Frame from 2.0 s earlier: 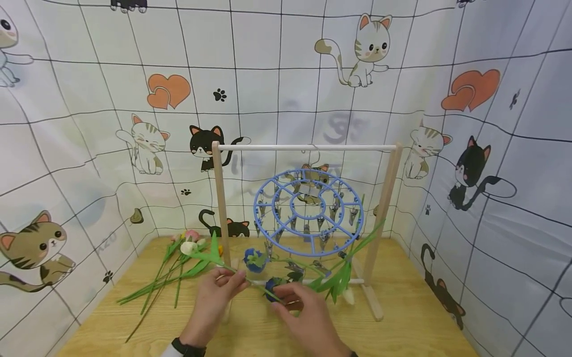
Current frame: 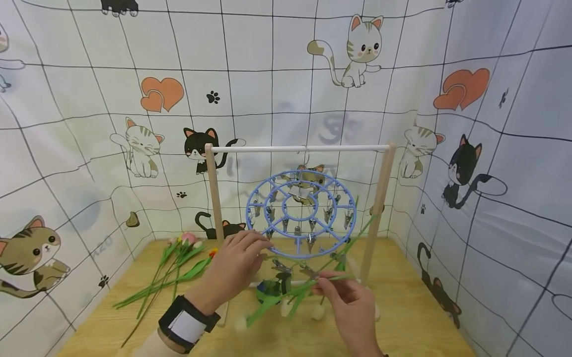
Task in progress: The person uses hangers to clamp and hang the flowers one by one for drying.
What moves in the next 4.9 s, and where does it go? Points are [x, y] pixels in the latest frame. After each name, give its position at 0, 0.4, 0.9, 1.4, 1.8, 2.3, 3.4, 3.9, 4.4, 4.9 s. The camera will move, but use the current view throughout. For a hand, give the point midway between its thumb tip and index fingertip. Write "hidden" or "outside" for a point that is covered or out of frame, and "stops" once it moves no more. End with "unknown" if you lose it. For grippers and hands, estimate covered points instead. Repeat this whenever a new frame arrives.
cream white tulip: [295, 292] [301, 290] [303, 293] [306, 292] [311, 296] [309, 298] [309, 299] [311, 301] [309, 296] [303, 286]
left hand: [272, 253] [257, 244] [265, 240] [288, 256] [273, 244] [250, 216] [272, 250] [284, 242] [284, 256] [270, 267]
right hand: [325, 281] [330, 282] [332, 285] [336, 284] [340, 284] [337, 284] [338, 285] [339, 288] [340, 283] [333, 277]

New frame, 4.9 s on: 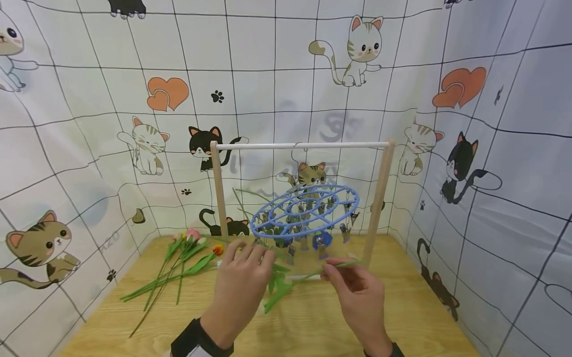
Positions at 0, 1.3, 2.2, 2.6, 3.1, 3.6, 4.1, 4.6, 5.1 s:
cream white tulip: [305, 278] [299, 269] [295, 261] [296, 260] [296, 260] [294, 255] [297, 261] stops
left hand: [273, 260] [294, 256] [286, 252] [287, 250] [288, 251] [287, 250] [285, 259] [271, 278] [235, 277]
right hand: [333, 270] [326, 260] [318, 256] [317, 257] [317, 258] [317, 263] [318, 269] [323, 278] [325, 285]

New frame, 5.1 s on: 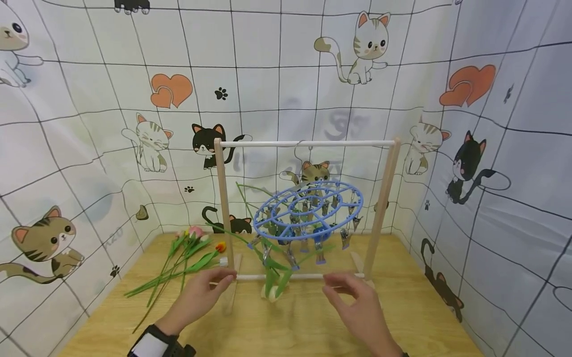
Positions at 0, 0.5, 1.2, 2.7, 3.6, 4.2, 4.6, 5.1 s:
pink rose with long stem: [168, 275] [168, 275] [167, 276] [197, 263] [213, 277] [243, 286] [259, 294] [273, 283]
left hand: [238, 276] [203, 279] [162, 290] [222, 282] [259, 295] [247, 288] [252, 296] [259, 297]
right hand: [329, 284] [313, 299] [287, 313] [266, 312] [278, 314] [309, 303] [318, 298] [329, 276]

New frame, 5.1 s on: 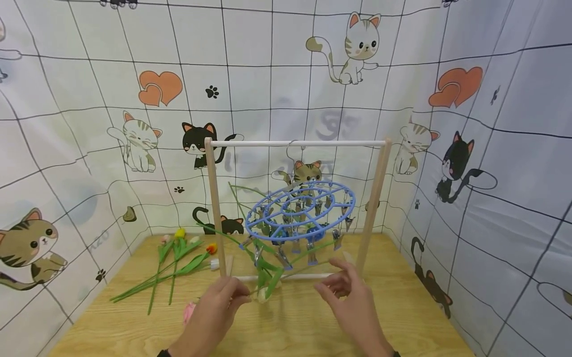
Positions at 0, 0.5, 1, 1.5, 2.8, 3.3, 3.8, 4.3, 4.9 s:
pink rose with long stem: [267, 285] [294, 293] [312, 289] [320, 282] [322, 275] [313, 276] [307, 274] [303, 273] [301, 273]
left hand: [252, 299] [289, 302] [308, 289] [310, 265] [292, 253] [287, 258] stops
right hand: [323, 276] [308, 288] [323, 279] [331, 273] [326, 268] [319, 268] [309, 265] [305, 266] [303, 265]

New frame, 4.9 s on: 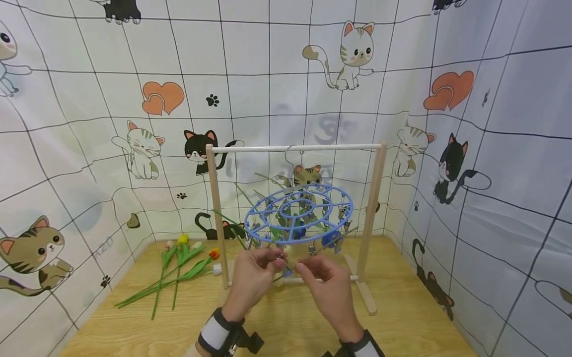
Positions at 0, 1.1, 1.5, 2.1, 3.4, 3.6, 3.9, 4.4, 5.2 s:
pink rose with long stem: [295, 269] [262, 256] [258, 252] [266, 257] stops
white tulip: [172, 282] [172, 282] [172, 282] [172, 282] [172, 282] [172, 282] [173, 280] [175, 288] [181, 267]
left hand: [286, 261] [264, 242] [257, 237] [243, 245] [179, 287] [177, 291] [174, 289] [177, 292] [191, 265]
right hand: [302, 266] [312, 282] [312, 286] [314, 291] [295, 304] [287, 307] [284, 309] [271, 314] [267, 315]

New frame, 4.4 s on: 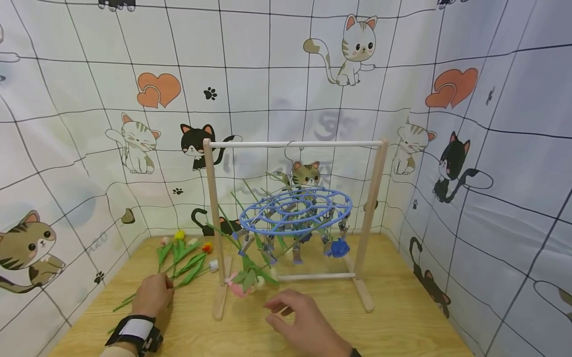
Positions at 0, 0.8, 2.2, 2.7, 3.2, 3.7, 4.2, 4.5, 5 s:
white tulip: [172, 287] [179, 266] [269, 290] [297, 286] [329, 270] [329, 270] [326, 273] [323, 273] [318, 269]
left hand: [173, 289] [187, 262] [262, 295] unknown
right hand: [270, 313] [266, 314] [298, 297] [327, 276] [345, 257] stops

